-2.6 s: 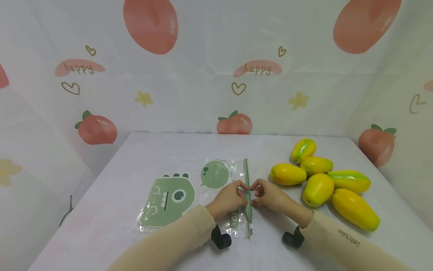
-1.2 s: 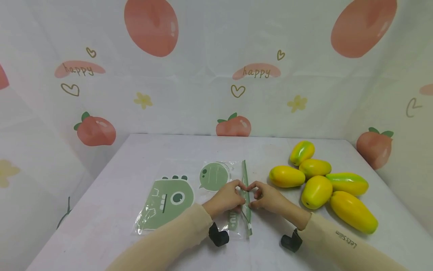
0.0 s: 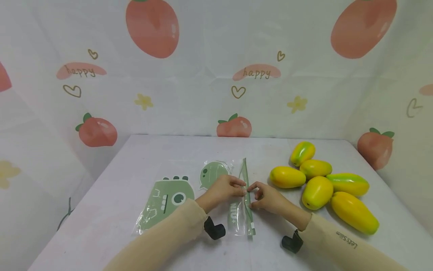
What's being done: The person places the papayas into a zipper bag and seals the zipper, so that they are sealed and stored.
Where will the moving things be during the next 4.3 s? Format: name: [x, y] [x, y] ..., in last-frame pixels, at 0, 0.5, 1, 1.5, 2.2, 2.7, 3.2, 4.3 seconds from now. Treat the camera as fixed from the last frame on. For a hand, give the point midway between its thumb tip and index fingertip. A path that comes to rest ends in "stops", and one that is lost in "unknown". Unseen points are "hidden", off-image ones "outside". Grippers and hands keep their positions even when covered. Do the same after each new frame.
left hand: [244, 193] [242, 189] [238, 176] [237, 171] [240, 183] [243, 188] stops

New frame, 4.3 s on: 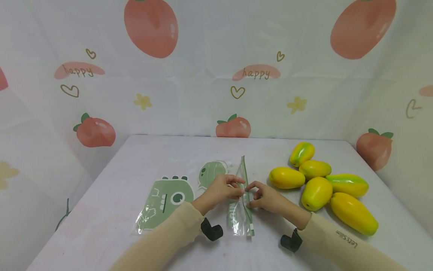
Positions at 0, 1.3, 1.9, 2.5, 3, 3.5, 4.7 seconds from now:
right hand: [245, 199] [257, 189] [301, 165] [345, 171] [355, 186] [355, 196] [350, 204]

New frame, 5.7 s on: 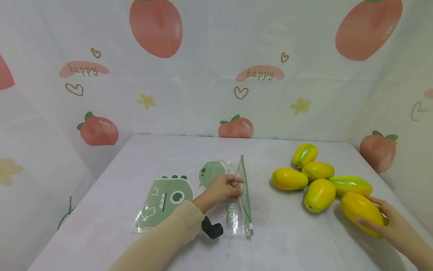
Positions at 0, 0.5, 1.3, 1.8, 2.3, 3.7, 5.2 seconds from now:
yellow papaya: [363, 215] [359, 198] [321, 182] [295, 188] [275, 199] [261, 202] [260, 200]
right hand: [364, 206] [360, 191] [321, 179] [292, 185] [271, 195] [256, 200] [259, 201]

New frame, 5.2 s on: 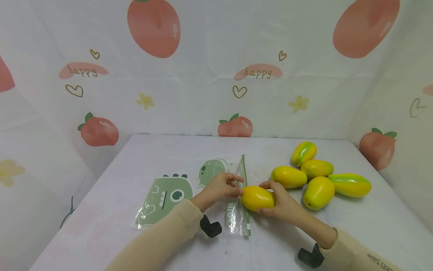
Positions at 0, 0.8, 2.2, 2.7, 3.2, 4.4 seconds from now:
yellow papaya: [258, 199] [257, 196] [247, 193] [241, 194] [235, 194] [225, 198]
left hand: [242, 189] [243, 186] [243, 181] stops
right hand: [257, 199] [255, 194] [254, 193] [249, 192] [246, 193] [240, 194]

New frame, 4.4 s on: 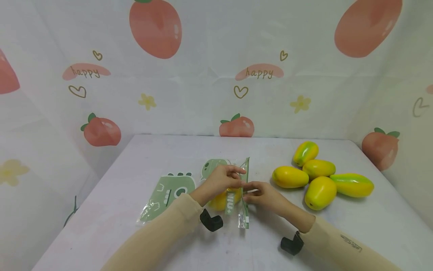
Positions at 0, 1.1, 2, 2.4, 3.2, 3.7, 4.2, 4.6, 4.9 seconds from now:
yellow papaya: [321, 193] [321, 193] [321, 193] [321, 193] [320, 193] [316, 193] [314, 196] stops
right hand: [241, 194] [277, 166] [322, 166] [327, 174] [321, 182] [323, 189] [321, 194] [316, 196] [314, 197]

